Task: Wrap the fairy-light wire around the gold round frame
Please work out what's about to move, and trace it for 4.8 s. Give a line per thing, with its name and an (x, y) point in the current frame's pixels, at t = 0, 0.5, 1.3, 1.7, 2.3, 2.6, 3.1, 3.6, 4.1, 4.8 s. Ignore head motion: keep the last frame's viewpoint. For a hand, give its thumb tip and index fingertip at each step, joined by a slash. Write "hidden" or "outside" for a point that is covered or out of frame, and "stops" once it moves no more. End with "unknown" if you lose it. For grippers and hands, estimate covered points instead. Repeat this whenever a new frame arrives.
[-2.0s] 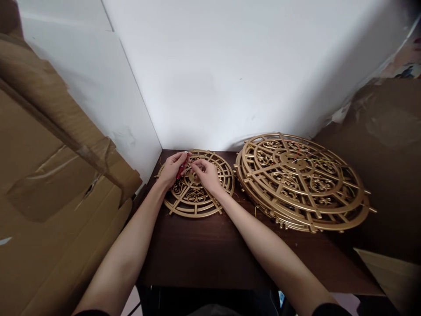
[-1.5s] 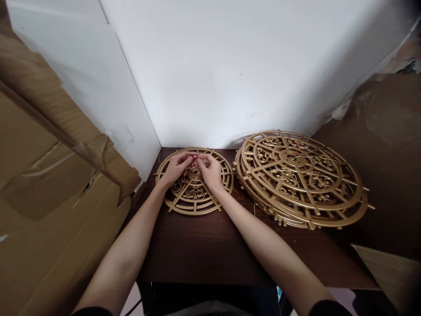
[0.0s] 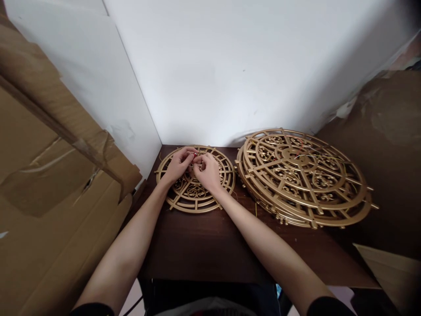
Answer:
red pen-shaped light: (193, 160) (189, 160) (188, 169) (187, 171) (187, 171) (188, 172) (188, 172) (184, 171) (187, 167) (192, 166)
left hand: (195, 155)/(197, 154) (193, 153)/(194, 152) (190, 155)/(190, 156) (190, 156)/(190, 157) (189, 156)/(191, 157) (188, 157)/(189, 157) (187, 157)/(188, 159) (190, 154)/(189, 156) (194, 152)/(196, 150) (199, 169)/(197, 169)
right hand: (197, 165)/(194, 166) (193, 168)/(190, 169) (188, 174)/(190, 177) (191, 180)/(192, 183) (190, 181)/(194, 184) (190, 181)/(192, 182) (190, 181)/(191, 181) (193, 167)/(196, 169) (202, 157)/(204, 161) (204, 159)/(214, 151)

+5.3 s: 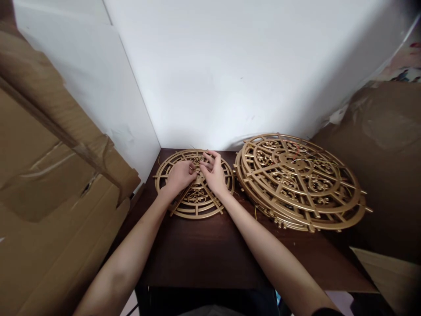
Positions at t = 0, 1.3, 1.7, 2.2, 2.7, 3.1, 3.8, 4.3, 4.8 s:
red pen-shaped light: (191, 169) hidden hidden hidden hidden hidden (181, 173) stops
left hand: (195, 173)/(195, 172) (194, 174)/(194, 176) (195, 175)/(195, 178) (197, 175)/(202, 175) (199, 174)/(201, 177) (199, 173)/(197, 176) (197, 157)/(196, 160) (195, 156)/(194, 159) (198, 159)/(197, 161)
right hand: (201, 166)/(207, 155) (199, 169)/(195, 170) (196, 169)/(195, 171) (207, 158)/(208, 160) (205, 161)/(201, 160) (207, 162)/(202, 161) (201, 163)/(197, 167) stops

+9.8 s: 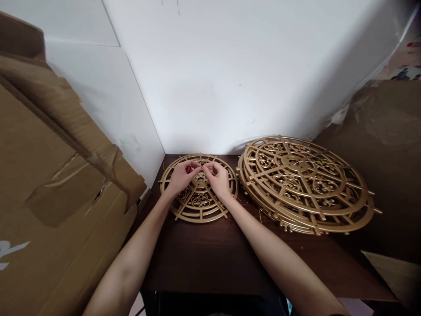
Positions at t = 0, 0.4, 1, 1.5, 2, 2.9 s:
red pen-shaped light: (189, 170) (186, 174) (186, 173) (188, 174) (186, 176) (183, 179)

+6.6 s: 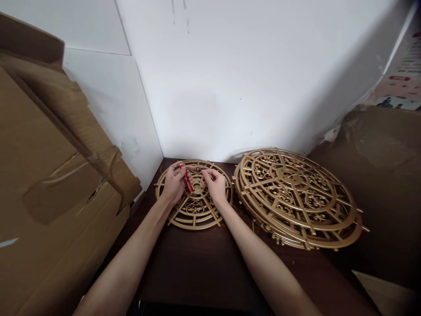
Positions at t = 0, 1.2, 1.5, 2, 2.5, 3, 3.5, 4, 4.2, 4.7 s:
red pen-shaped light: (187, 179) (193, 183) (192, 184) (190, 185) (188, 185) (188, 184) (186, 188) (186, 185) stops
left hand: (189, 168)/(183, 165) (200, 175)/(198, 175) (200, 175)/(198, 175) (196, 174)/(194, 171) (195, 174)/(193, 170) (197, 176)/(193, 171) (193, 172)/(190, 169) (196, 176)/(193, 170) stops
right hand: (203, 171)/(201, 175) (199, 174)/(199, 175) (211, 167)/(204, 173) (203, 172)/(201, 184) (200, 178)/(200, 190) (198, 181)/(200, 194) (198, 181)/(200, 194) (198, 178)/(197, 185) (197, 174)/(197, 174) (195, 178)/(195, 179)

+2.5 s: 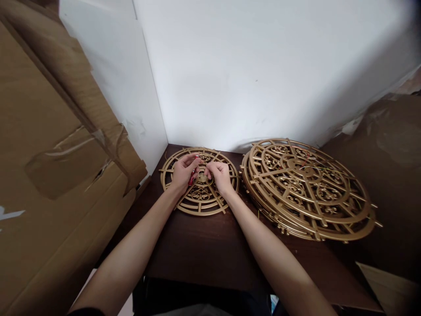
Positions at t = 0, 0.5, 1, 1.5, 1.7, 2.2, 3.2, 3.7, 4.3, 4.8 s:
right hand: (207, 164)/(206, 176) (205, 167)/(206, 180) (204, 167)/(206, 180) (205, 163)/(203, 171) (204, 160)/(203, 160) (201, 164)/(201, 166) (208, 161)/(203, 160) (206, 163)/(203, 166) (206, 158)/(205, 161) (205, 158)/(205, 162)

